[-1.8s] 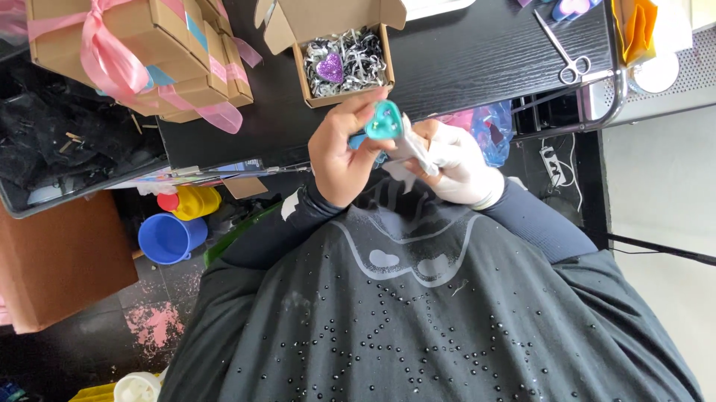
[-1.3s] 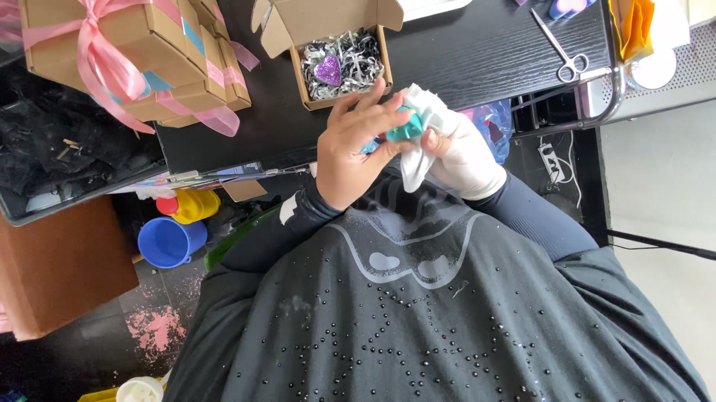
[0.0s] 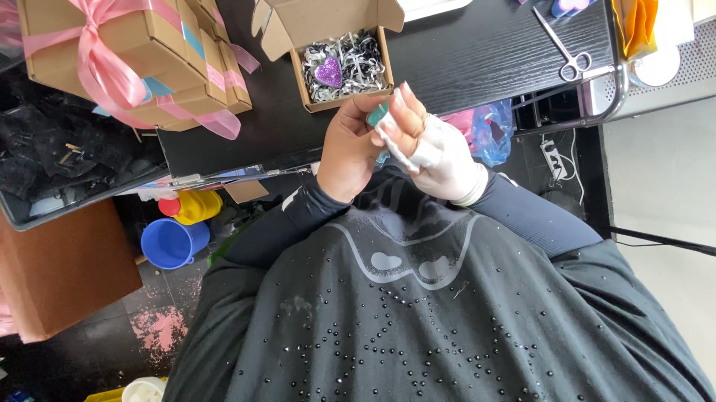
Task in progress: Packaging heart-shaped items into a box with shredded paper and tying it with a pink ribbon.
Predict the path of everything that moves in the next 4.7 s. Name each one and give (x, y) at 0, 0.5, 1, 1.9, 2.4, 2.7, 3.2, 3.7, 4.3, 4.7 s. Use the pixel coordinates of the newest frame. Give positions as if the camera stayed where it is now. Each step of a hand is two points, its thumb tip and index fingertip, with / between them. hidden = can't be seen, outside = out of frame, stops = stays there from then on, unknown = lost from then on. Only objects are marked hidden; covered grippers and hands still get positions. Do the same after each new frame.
teal heart-shaped piece: (378, 115) (346, 108) (391, 148) (421, 131) (410, 86) (406, 88) (412, 85) stops
white tissue: (403, 145) (480, 44) (504, 40) stops
small cardboard box with shredded paper: (342, 66) (342, 66) (342, 66) (351, 66) (399, 82) stops
left hand: (382, 134)/(382, 104) (317, 117)/(351, 69) (366, 151)/(365, 89) (358, 111)/(320, 43) (392, 128)/(360, 59) (394, 128)/(361, 59) (395, 126)/(361, 56) (395, 126)/(360, 56) (393, 126)/(348, 58) (390, 123)/(334, 51)
right hand: (397, 142)/(382, 121) (474, 72)/(469, 37) (417, 167)/(410, 90) (412, 166)/(403, 118) (406, 110)/(397, 62) (405, 111)/(404, 69) (412, 110)/(416, 59) (413, 105)/(412, 72) (431, 123)/(480, 50) (411, 134)/(446, 30)

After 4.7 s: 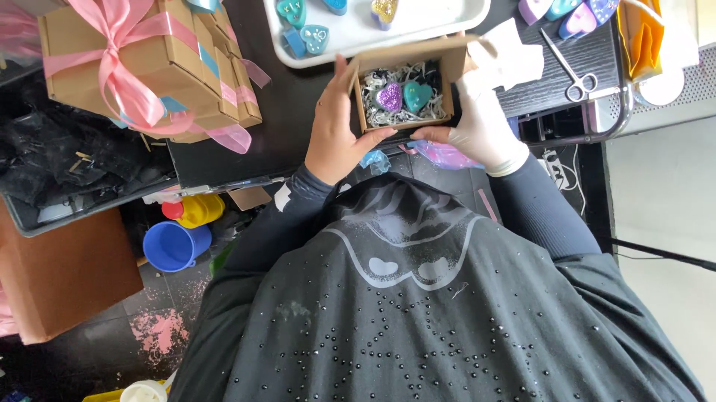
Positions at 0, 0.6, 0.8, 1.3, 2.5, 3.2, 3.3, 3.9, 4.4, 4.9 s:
small cardboard box with shredded paper: (405, 92) (402, 119) (411, 127) (403, 135) (398, 153) (411, 140) (416, 136) (393, 107) (397, 100) (396, 100)
left hand: (394, 132)/(341, 62) (386, 141)/(368, 110) (397, 149)/(375, 115) (384, 169)/(315, 106) (378, 192)/(355, 159) (392, 190)/(368, 134) (392, 180)/(350, 82) (374, 154)/(367, 78) (378, 146)/(365, 74) (378, 147)/(362, 78)
right hand: (415, 143)/(450, 43) (423, 150)/(443, 84) (439, 134)/(450, 110) (497, 146)/(464, 83) (431, 166)/(443, 133) (451, 170)/(442, 75) (454, 170)/(450, 73) (459, 158)/(464, 162) (450, 133)/(459, 123) (454, 144)/(454, 141)

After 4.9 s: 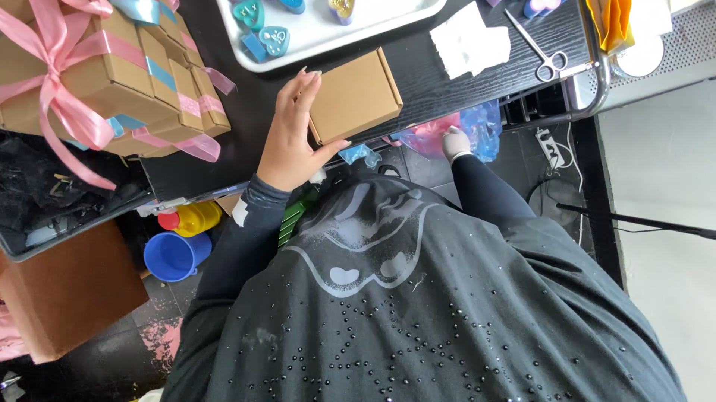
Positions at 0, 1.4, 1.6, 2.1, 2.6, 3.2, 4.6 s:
small cardboard box with shredded paper: (354, 96) (336, 102) (336, 102) (336, 102) (336, 102) (336, 102) (334, 123)
sheer pink ribbon: hidden (419, 163) (402, 158) (362, 160) (367, 189) (331, 172) (309, 220)
left hand: (346, 144)/(317, 77) (422, 183)/(415, 138) (417, 178)/(395, 149) (269, 165)/(259, 136) (328, 193)/(347, 156) (235, 191)/(230, 203) (324, 146)/(333, 148)
right hand: (443, 132)/(443, 129) (423, 191)/(425, 170) (401, 185)/(399, 145) (438, 164)/(448, 151) (403, 182)/(403, 171) (445, 150)/(437, 128) (339, 184)/(351, 80)

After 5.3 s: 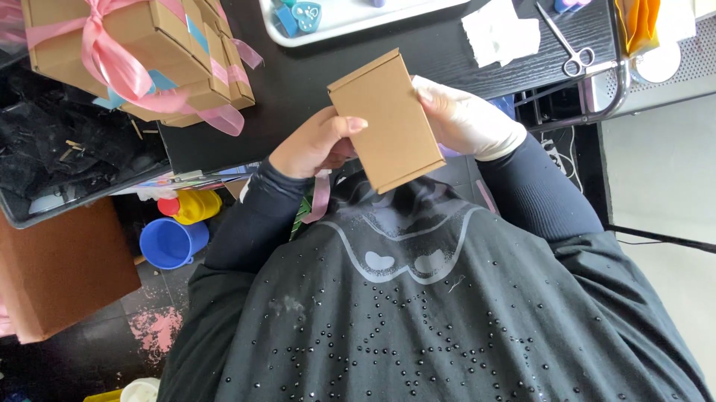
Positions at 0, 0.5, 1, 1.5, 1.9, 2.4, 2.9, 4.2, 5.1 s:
small cardboard box with shredded paper: (386, 121) (377, 101) (372, 94) (372, 104) (374, 93) (379, 89) (369, 94) stops
sheer pink ribbon: (321, 198) (316, 177) (311, 177) (362, 130) (413, 83) (427, 77) (421, 80) (417, 83) (381, 112)
left hand: (359, 120)/(381, 116) (360, 91)/(364, 77) (352, 74)/(326, 68) (394, 77)/(394, 42) (417, 105)/(406, 44) (416, 128)/(421, 71) (403, 133)/(407, 77) (398, 124)/(401, 75) (376, 104)/(369, 51)
right hand: (426, 93)/(376, 85) (410, 94)/(409, 29) (376, 103)/(392, 21) (369, 113)/(381, 50) (433, 50)/(406, 50) (467, 38)/(431, 54) (477, 35)/(432, 51) (353, 160)/(349, 142) (395, 111)/(399, 85)

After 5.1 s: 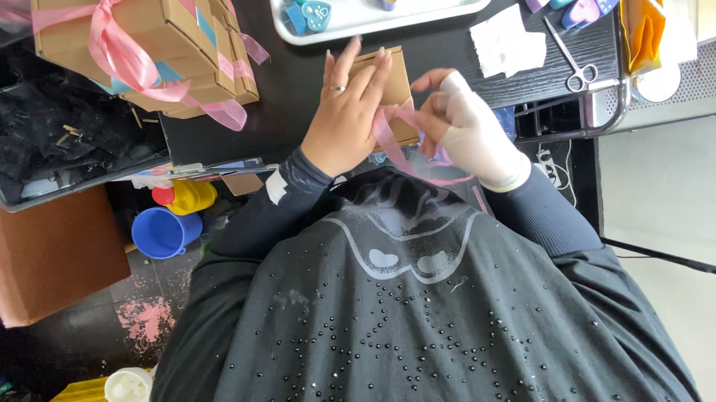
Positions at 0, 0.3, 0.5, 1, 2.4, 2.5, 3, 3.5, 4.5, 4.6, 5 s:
small cardboard box with shredded paper: (380, 94) (390, 95) (398, 88) (402, 89) (411, 94) (413, 95) (431, 95) (432, 110) (394, 102) (402, 115) (373, 92)
sheer pink ribbon: (395, 115) (395, 108) (405, 96) (404, 97) (411, 106) (412, 110) (437, 109) (444, 124) (402, 109) (409, 120) (384, 100)
left hand: (390, 107)/(387, 53) (372, 99)/(390, 62) (377, 106)/(384, 85) (373, 97)/(377, 78) (372, 97)/(375, 82) (371, 100)/(374, 87) (369, 108)/(376, 95) (342, 159)/(360, 156) (333, 97)/(361, 99) (341, 100)/(367, 103) (321, 91)/(340, 91)
right hand: (410, 115)/(415, 89) (421, 117)/(425, 96) (450, 81)/(451, 61) (427, 106)/(443, 100) (437, 112)/(459, 120) (437, 114)/(459, 118) (469, 103)/(491, 108) (477, 112)/(502, 117) (461, 137)/(445, 125) (452, 154)/(424, 123) (454, 130)/(460, 130)

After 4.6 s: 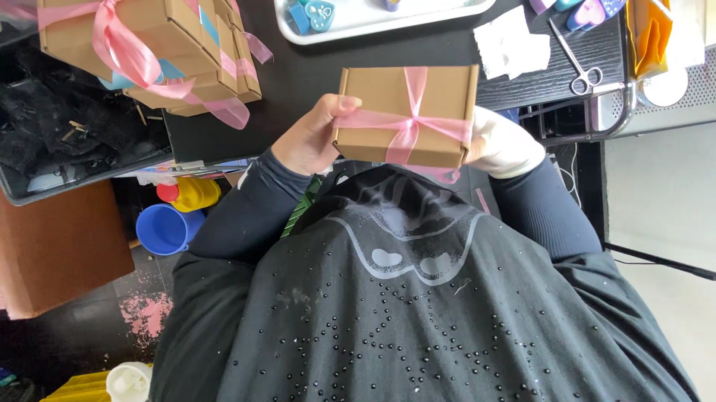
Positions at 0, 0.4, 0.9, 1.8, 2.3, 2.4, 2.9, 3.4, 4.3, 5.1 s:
small cardboard box with shredded paper: (405, 115) (376, 92) (383, 90) (384, 80) (390, 78) (389, 78) (389, 77) (388, 76) (389, 86) (405, 87)
sheer pink ribbon: (412, 121) (387, 100) (397, 97) (403, 105) (408, 112) (408, 115) (412, 118) (413, 115) (386, 95) (408, 93)
left hand: (344, 100)/(370, 103) (325, 90)/(343, 91) (351, 85)/(349, 97) (397, 126)/(402, 85) (412, 127)/(409, 76) (414, 126)/(410, 76) (410, 137)/(414, 75) (399, 122)/(416, 85) (346, 62)/(350, 47) (277, 30)/outside
right hand: (454, 154)/(426, 123) (456, 130)/(462, 131) (463, 84)/(479, 92) (426, 130)/(445, 122) (421, 151)/(445, 142) (423, 150)/(447, 141) (428, 147)/(450, 140) (432, 140)/(446, 138) (460, 98)/(477, 106) (424, 101)/(450, 87)

